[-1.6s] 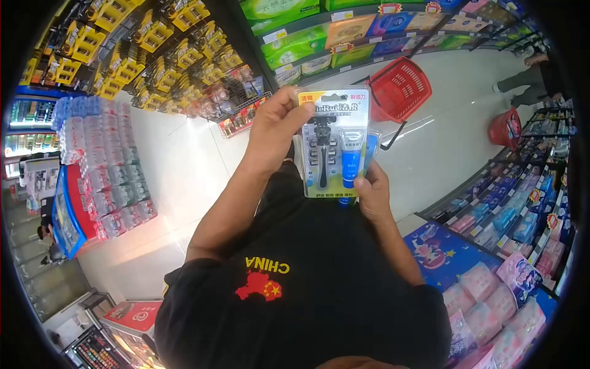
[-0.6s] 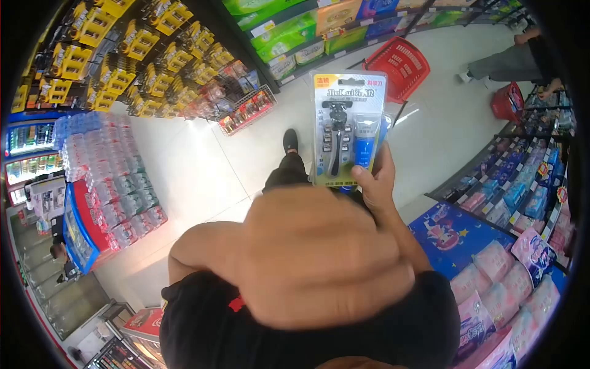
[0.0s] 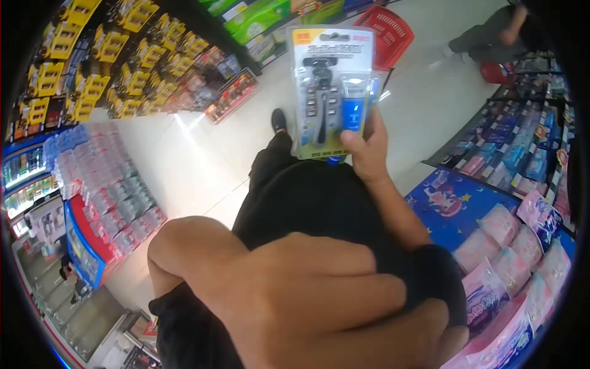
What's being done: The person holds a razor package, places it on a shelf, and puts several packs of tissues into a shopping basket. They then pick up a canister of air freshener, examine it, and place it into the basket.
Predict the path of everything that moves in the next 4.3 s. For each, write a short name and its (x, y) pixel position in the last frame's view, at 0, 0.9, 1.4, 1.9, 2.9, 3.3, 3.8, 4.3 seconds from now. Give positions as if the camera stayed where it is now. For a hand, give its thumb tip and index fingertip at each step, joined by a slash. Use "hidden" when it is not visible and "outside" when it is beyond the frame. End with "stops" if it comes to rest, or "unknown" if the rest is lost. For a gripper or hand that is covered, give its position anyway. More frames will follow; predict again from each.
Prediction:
white and yellow razor package: (332, 92) (335, 98) (320, 109) (324, 103) (302, 97) (304, 107) (314, 109) (298, 94)
blue and green razor package: (374, 97) (374, 112) (359, 113) (363, 109) (352, 114) (352, 113) (358, 118) (352, 115)
left hand: (434, 320)/(458, 318) (340, 137)/(347, 105) (300, 70)/(306, 68) (308, 64)/(316, 60) (260, 51)/(287, 43) (264, 54)/(293, 51) (279, 56)/(303, 52) (258, 61)/(273, 54)
right hand: (342, 130)/(349, 100) (348, 139)/(354, 111) (355, 129)/(342, 119) (364, 117)/(348, 114) (370, 103)/(353, 98) (374, 103)/(358, 98) stops

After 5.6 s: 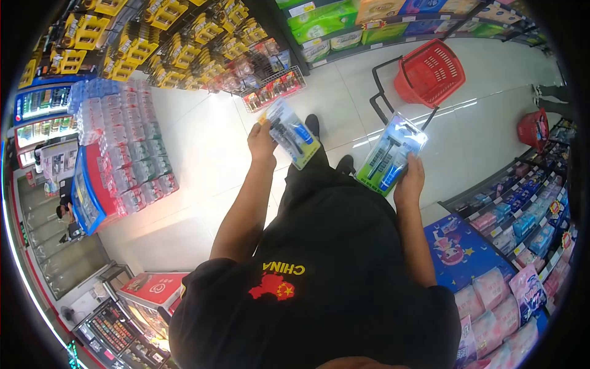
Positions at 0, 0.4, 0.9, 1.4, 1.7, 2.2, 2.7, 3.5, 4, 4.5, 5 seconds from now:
white and yellow razor package: (291, 134) (272, 113) (270, 101) (273, 88) (274, 89) (274, 85) (274, 87) (272, 82) hidden hidden hidden
blue and green razor package: (392, 154) (385, 125) (378, 119) (370, 121) (332, 128) (334, 126) (330, 120) (324, 121) (324, 121) (312, 114) (287, 98)
left hand: (268, 122)/(269, 119) (258, 111)/(260, 112) (260, 98)/(261, 100) (264, 85)/(264, 86) (264, 86)/(263, 88) (261, 81)/(261, 83) (261, 82)/(262, 84) (258, 80)/(259, 81) (257, 79)/(256, 81) (303, 106)/(305, 110) (273, 95)/(274, 95)
right hand: (412, 154)/(405, 149) (397, 129)/(395, 129) (385, 118)/(389, 117) (377, 123)/(382, 118) (341, 129)/(341, 130) (343, 124)/(341, 127) (339, 118)/(336, 121) (333, 117)/(330, 121) (332, 118)/(330, 121) (321, 114)/(322, 119) (321, 119)/(322, 120)

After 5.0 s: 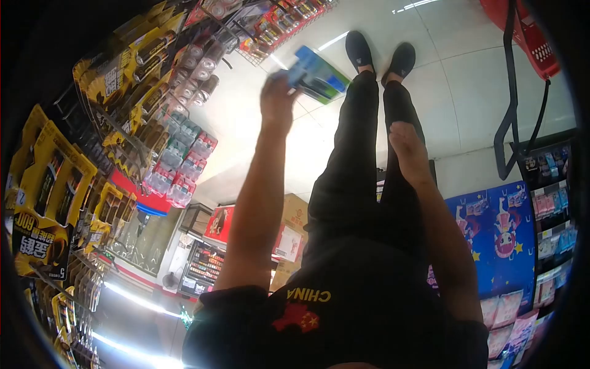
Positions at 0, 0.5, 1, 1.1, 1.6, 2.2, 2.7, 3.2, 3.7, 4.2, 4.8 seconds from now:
blue and green razor package: (316, 76) (279, 52) hidden hidden hidden hidden hidden hidden hidden hidden hidden
left hand: (287, 81)/(288, 74) (251, 56)/(254, 52) (251, 44)/(249, 41) (245, 44)/(249, 46) (377, 144)/(372, 138) (395, 159)/(393, 117) unknown
right hand: (395, 136)/(396, 127) (401, 140)/(402, 135) (401, 140)/(401, 136) (403, 141)/(403, 139) (435, 173)/(432, 167) (513, 212)/(510, 202) (514, 199)/(513, 188) (526, 166)/(530, 145) (536, 167)/(531, 140) unknown

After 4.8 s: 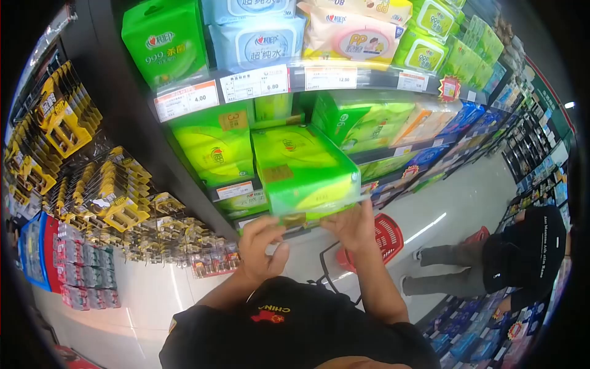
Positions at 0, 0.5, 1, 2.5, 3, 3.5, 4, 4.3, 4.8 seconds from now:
small green tissue pack: (304, 171) (283, 213) (315, 249) (367, 247) stops
large green tissue pack: (364, 122) (364, 122) (364, 122) (364, 122) (364, 122) (364, 122) (365, 124) (373, 124) (367, 164)
left hand: (285, 242)/(281, 229) (271, 233)/(265, 219) (309, 261)/(310, 242) (308, 270)/(300, 261) (328, 191)/(317, 178) (355, 114)/(329, 91) (340, 96)/(337, 90) (353, 128)/(348, 126) (352, 213)/(363, 206)
right hand: (368, 190)/(333, 186) (315, 248)/(329, 217) (345, 275)/(346, 265) (337, 289)/(335, 290) (361, 281)/(360, 288) (365, 296)/(362, 299) (371, 276)/(368, 278) (388, 223)/(380, 220) (411, 194)/(398, 191)

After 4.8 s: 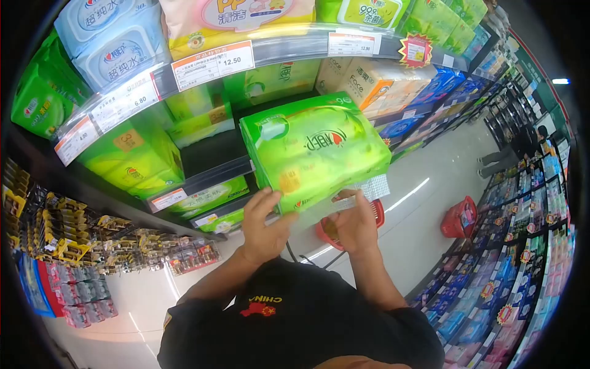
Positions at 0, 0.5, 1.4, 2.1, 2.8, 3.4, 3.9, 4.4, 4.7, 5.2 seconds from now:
small green tissue pack: (344, 224) (344, 224) (344, 224) (344, 224) (344, 224) (344, 224) (344, 224) (353, 218) (363, 215) (379, 211)
large green tissue pack: (315, 149) (320, 165) (351, 259) (352, 225) (343, 211) (343, 211) (343, 211) (345, 210) (352, 205) (368, 201)
red wheeled shopping basket: (350, 224) (350, 224) (350, 224) (350, 224) (350, 224) (350, 224) (350, 224) (352, 215) (360, 211) (374, 204)
left hand: (283, 222)/(293, 215) (250, 212)/(247, 193) (320, 128)/(312, 121) (316, 123)/(306, 125) (318, 122)/(308, 123) (319, 125)/(316, 124) (295, 228)/(287, 219) (279, 241)/(275, 241) (297, 242)/(293, 245) (321, 231)/(315, 232)
right hand: (361, 193)/(345, 188) (364, 206)/(360, 225) (371, 260)/(367, 264) (373, 222)/(368, 228) (355, 239)/(354, 241) (362, 244)/(359, 246) (349, 261)/(345, 262) (348, 257)/(346, 258) (348, 252)/(347, 254) (366, 254)/(364, 259)

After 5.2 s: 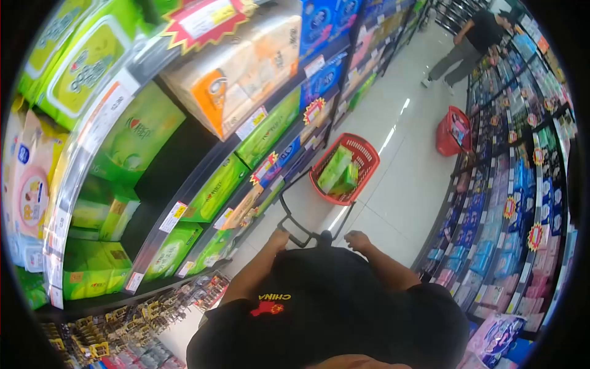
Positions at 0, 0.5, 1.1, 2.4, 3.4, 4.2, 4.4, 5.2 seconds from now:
small green tissue pack: (347, 179) (360, 170) (359, 158) (369, 147) hidden hidden hidden hidden
large green tissue pack: (335, 169) (346, 161) (347, 150) (357, 120) stops
orange and white tissue pack: (247, 78) (247, 78) (247, 78) (242, 73) (275, 82) (281, 95) (284, 105) (366, 146)
red wheeled shopping basket: (345, 168) (357, 161) (358, 149) (369, 107) stops
left hand: (289, 232)/(285, 234) (307, 223)/(305, 225) (315, 209)/(312, 215) (202, 85)/(172, 73) (252, 127)/(250, 122) (299, 162)/(289, 155) (263, 159)/(248, 145) (272, 77)/(272, 75)
right hand: (345, 236)/(346, 240) (372, 238)/(371, 242) (368, 226)/(365, 226) (363, 171)/(361, 173) (349, 72)/(325, 76) (342, 91)/(334, 96) (347, 97)/(328, 97) (390, 161)/(388, 168)

